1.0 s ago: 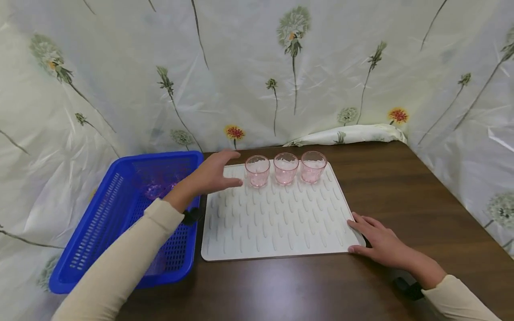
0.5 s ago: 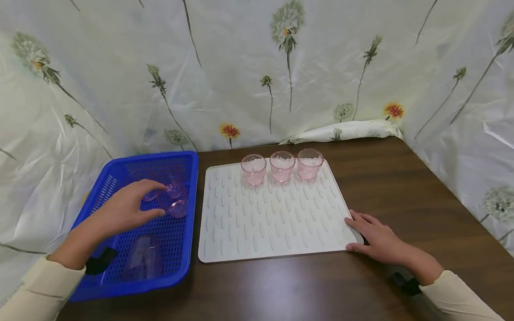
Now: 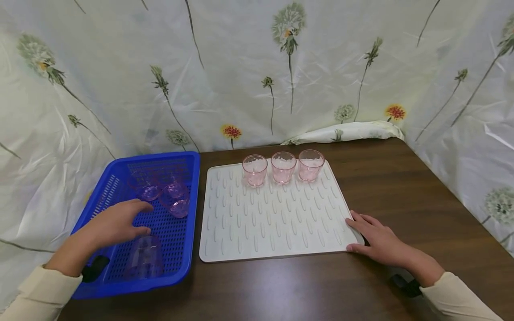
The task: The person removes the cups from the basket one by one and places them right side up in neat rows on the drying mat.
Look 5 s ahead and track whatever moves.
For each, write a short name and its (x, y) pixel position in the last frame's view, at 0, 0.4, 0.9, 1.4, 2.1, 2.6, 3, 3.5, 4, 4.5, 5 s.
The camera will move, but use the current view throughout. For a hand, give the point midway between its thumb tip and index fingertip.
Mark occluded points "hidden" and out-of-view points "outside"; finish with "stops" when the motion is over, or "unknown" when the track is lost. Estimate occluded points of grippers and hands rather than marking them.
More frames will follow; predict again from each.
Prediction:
pink translucent cup: (145, 256) (145, 256) (141, 258) (141, 256) (161, 226) (152, 220) stops
left hand: (167, 221) (172, 234) (161, 244) (158, 250) (174, 213) (160, 206) (158, 200) (162, 202) (165, 212) stops

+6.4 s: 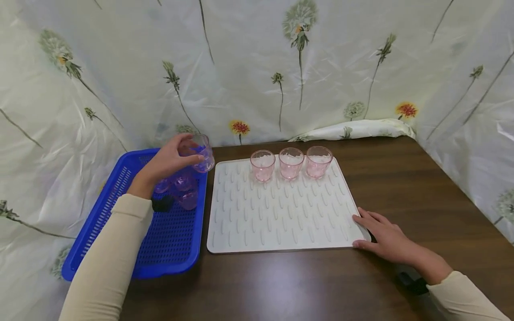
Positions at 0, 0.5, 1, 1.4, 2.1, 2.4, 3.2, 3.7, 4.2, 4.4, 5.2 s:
pink translucent cup: (198, 153) (219, 146) (232, 154) (234, 162) (236, 166) stops
left hand: (210, 146) (229, 141) (242, 146) (245, 153) (247, 159) (247, 160) (243, 151) (226, 134) (181, 158) (173, 162) (184, 188)

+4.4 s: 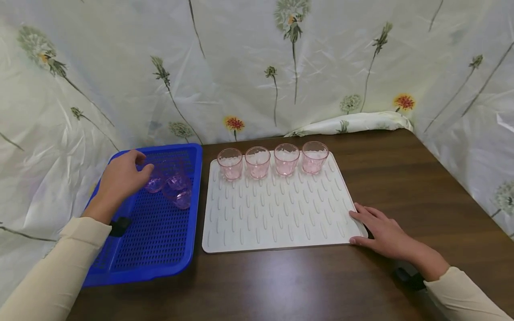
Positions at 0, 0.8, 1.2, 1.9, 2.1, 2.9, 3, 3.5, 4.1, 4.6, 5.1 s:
pink translucent cup: (179, 195) (179, 195) (179, 195) (178, 196) (178, 195) (163, 193) (162, 190) (167, 174) (200, 173) (261, 164) (298, 163)
left hand: (164, 162) (178, 187) (187, 190) (195, 189) (195, 190) (181, 184) (181, 181) (187, 169) (220, 170) (276, 160) (310, 159)

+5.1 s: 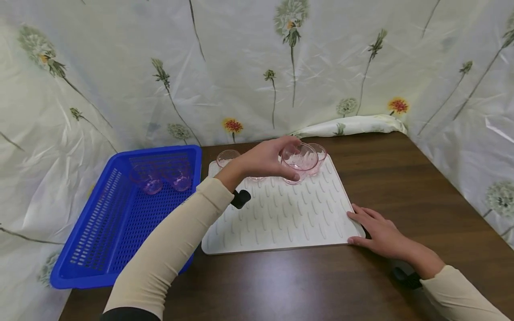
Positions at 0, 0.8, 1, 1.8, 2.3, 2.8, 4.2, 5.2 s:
pink translucent cup: (299, 163) (315, 179) (316, 181) (316, 186) stops
left hand: (309, 160) (323, 174) (323, 176) (324, 181) (323, 182) (320, 183) (262, 170) (169, 162)

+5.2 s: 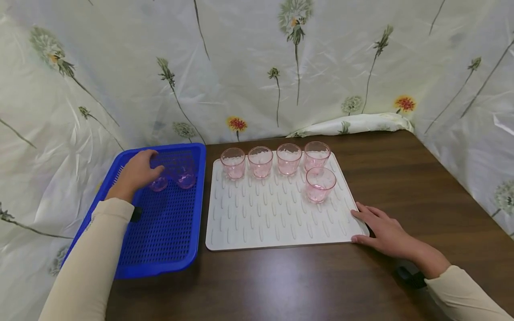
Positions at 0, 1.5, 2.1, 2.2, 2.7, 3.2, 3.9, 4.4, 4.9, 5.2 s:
pink translucent cup: (156, 178) (154, 176) (151, 177) (149, 178) (140, 175) (143, 164) (166, 145) (210, 140) (248, 145) (264, 151)
left hand: (174, 160) (165, 167) (162, 171) (161, 171) (152, 168) (155, 155) (179, 138) (225, 136) (264, 143) (279, 147)

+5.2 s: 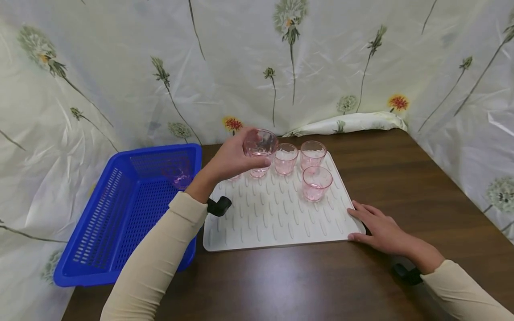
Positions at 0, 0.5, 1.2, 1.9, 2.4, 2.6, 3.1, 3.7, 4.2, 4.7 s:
pink translucent cup: (261, 151) (279, 166) (282, 173) (283, 182) (283, 187) stops
left hand: (275, 147) (291, 163) (294, 167) (293, 177) (294, 181) (294, 180) (291, 171) (286, 145) (193, 160) (167, 164)

